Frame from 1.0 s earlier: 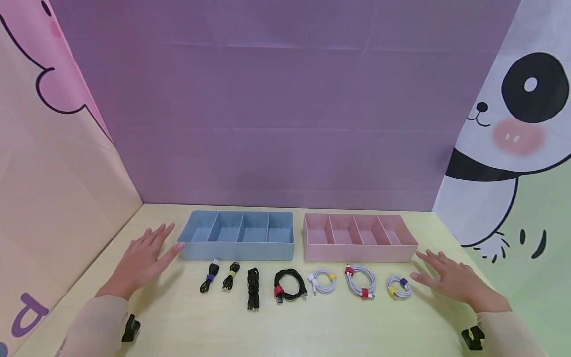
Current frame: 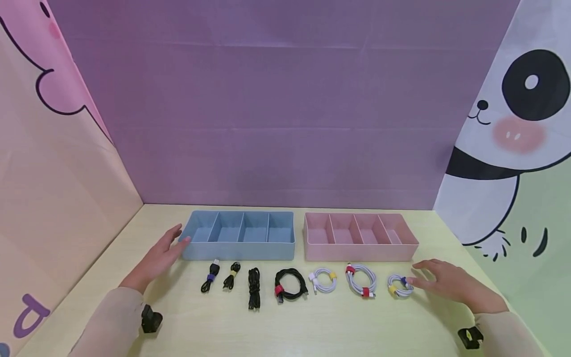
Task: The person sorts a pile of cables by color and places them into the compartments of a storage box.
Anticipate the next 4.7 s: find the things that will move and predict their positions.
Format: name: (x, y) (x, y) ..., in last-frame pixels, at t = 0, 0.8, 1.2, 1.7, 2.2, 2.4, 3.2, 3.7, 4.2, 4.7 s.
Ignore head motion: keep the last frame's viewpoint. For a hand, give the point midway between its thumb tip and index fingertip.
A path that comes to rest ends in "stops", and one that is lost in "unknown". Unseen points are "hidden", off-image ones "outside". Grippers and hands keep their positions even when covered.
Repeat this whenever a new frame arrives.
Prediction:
white coiled cable with yellow and blue ties: (401, 286) (401, 286) (399, 286) (401, 285) (399, 284) (399, 282) (399, 274) (400, 262) (400, 255) (400, 252)
right hand: (399, 271) (394, 274) (391, 279) (393, 279) (391, 275) (390, 273) (392, 265) (393, 255) (396, 248) (395, 245)

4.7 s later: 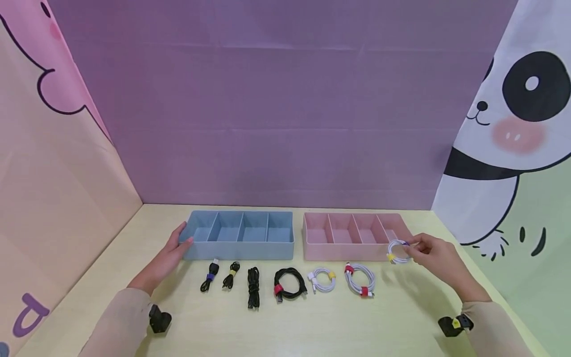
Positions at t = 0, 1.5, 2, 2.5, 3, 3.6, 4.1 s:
white coiled cable with yellow and blue ties: (399, 252) (380, 232) (377, 231) (370, 239) stops
right hand: (394, 245) (376, 228) (373, 225) (371, 226) (370, 228) (370, 237) (370, 242)

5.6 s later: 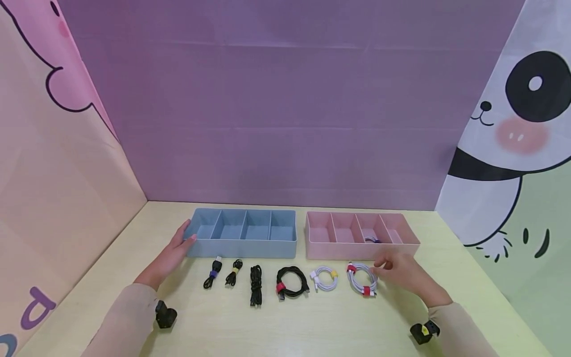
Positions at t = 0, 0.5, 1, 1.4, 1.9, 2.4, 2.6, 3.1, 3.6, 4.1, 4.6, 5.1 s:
white coiled cable with red ties: (362, 279) (362, 279) (362, 279) (363, 279) (362, 279) (361, 278) (361, 276) (361, 269) (361, 261) (361, 252) (360, 244) (358, 241)
right hand: (363, 267) (361, 270) (360, 272) (361, 272) (358, 272) (358, 268) (358, 266) (358, 260) (359, 251) (359, 244) (358, 239) (357, 234)

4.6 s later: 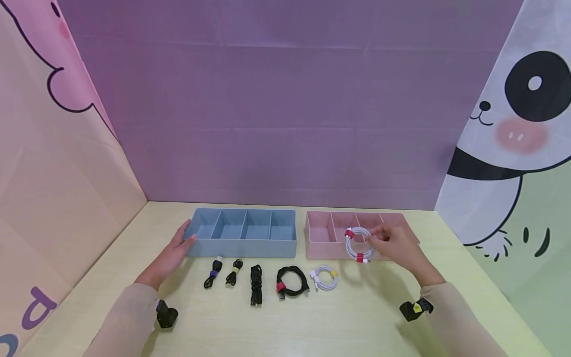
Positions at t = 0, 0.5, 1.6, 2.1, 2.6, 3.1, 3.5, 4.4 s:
white coiled cable with red ties: (360, 244) (358, 240) (355, 230) (354, 227) (351, 226) (350, 226) (349, 227) (346, 231)
right hand: (357, 238) (357, 234) (354, 223) (354, 220) (352, 219) (350, 220) (349, 220) (346, 221)

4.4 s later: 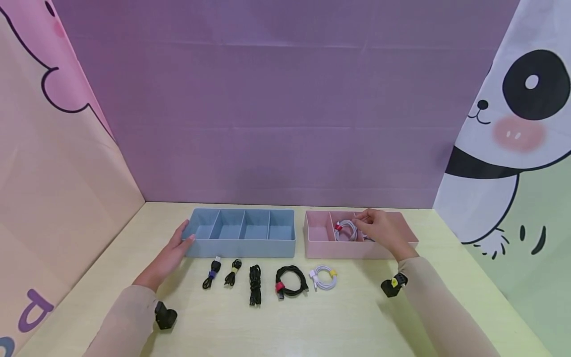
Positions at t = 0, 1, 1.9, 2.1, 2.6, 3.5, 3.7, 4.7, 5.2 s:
right hand: (344, 221) (342, 230) (338, 239) (336, 242) (333, 251) (324, 263) (321, 264) stops

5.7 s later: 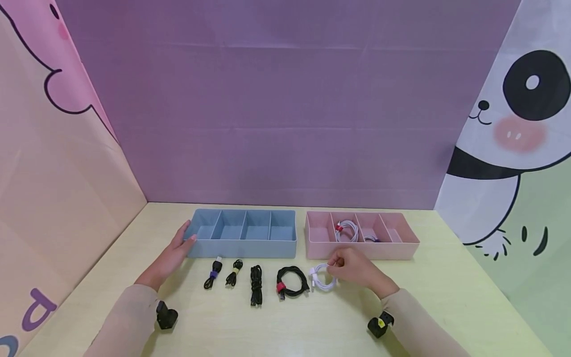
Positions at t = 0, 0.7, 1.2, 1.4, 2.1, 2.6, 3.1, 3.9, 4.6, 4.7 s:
white coiled cable with yellow and white ties: (323, 278) (321, 273) (321, 265) (321, 262) (320, 251) (320, 245) (320, 238) (322, 229) stops
right hand: (320, 266) (320, 263) (320, 258) (321, 254) (321, 244) (322, 240) (323, 233) (324, 224) stops

